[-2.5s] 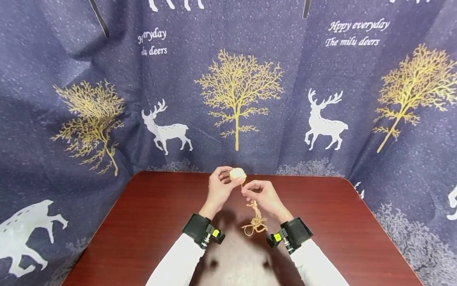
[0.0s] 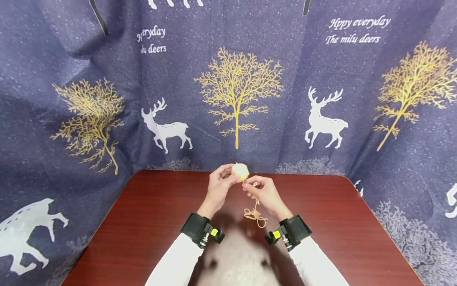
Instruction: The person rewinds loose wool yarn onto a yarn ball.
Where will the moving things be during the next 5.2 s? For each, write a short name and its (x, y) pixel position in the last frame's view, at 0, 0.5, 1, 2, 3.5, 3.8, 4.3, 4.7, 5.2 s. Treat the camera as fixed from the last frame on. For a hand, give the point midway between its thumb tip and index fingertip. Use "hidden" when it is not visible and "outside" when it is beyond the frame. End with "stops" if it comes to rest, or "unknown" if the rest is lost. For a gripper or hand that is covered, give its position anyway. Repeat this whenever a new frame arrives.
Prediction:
pale yellow yarn ball: (240, 172) (239, 177) (240, 188) (236, 171) (233, 169) (234, 174) (245, 200) (247, 190) (236, 166)
left hand: (237, 171) (239, 177) (242, 187) (234, 172) (230, 169) (235, 174) (246, 202) (246, 191) (234, 167)
right hand: (243, 186) (241, 192) (246, 184) (243, 188) (244, 188) (244, 189) (252, 178) (248, 181) (245, 189)

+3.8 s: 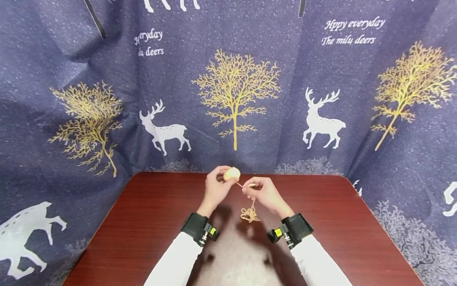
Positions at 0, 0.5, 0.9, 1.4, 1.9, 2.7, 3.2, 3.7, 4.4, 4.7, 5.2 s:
pale yellow yarn ball: (232, 175) (243, 201) (245, 191) (234, 167) (238, 189) (240, 174) (231, 169) (243, 199) (241, 171) (234, 166) (239, 191)
left hand: (233, 175) (244, 203) (244, 192) (232, 168) (240, 191) (238, 176) (232, 170) (245, 202) (238, 174) (233, 167) (240, 193)
right hand: (242, 190) (250, 179) (246, 182) (243, 190) (246, 187) (246, 185) (246, 193) (250, 182) (250, 185) (248, 193) (251, 188)

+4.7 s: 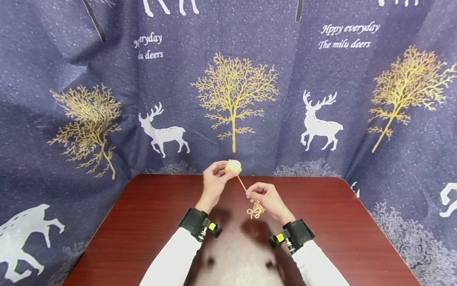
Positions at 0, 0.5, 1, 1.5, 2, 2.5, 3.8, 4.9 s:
pale yellow yarn ball: (233, 168) (238, 193) (244, 208) (247, 186) (237, 170) (240, 189) (226, 172) (237, 177)
left hand: (232, 168) (239, 194) (245, 209) (245, 187) (236, 171) (241, 191) (224, 173) (234, 178)
right hand: (246, 194) (250, 189) (253, 179) (249, 186) (248, 194) (250, 187) (262, 199) (264, 194)

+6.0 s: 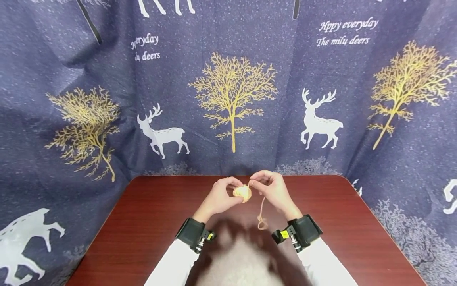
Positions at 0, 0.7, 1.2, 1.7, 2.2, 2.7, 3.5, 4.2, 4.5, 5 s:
pale yellow yarn ball: (243, 193) (243, 182) (238, 174) (239, 180) (245, 192) (245, 184) (240, 188) (245, 189) (242, 181) (239, 185)
left hand: (242, 194) (239, 183) (234, 172) (240, 179) (245, 189) (242, 182) (241, 187) (243, 187) (240, 179) (240, 184)
right hand: (249, 182) (244, 187) (242, 192) (244, 190) (249, 178) (246, 182) (246, 186) (247, 183) (244, 191) (244, 190)

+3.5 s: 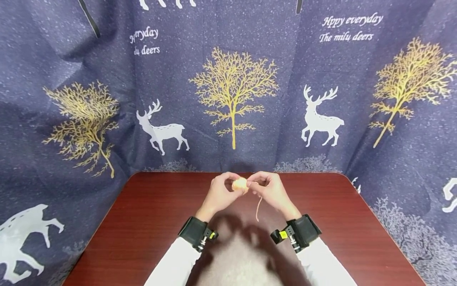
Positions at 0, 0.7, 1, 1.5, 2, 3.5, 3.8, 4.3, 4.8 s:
pale yellow yarn ball: (240, 186) (246, 186) (242, 179) (239, 183) (246, 195) (243, 186) (242, 192) stops
left hand: (241, 185) (244, 185) (240, 177) (240, 181) (245, 192) (242, 188) (241, 194) (238, 194) (237, 194)
right hand: (246, 184) (247, 180) (244, 189) (245, 188) (247, 178) (242, 191) (241, 197) stops

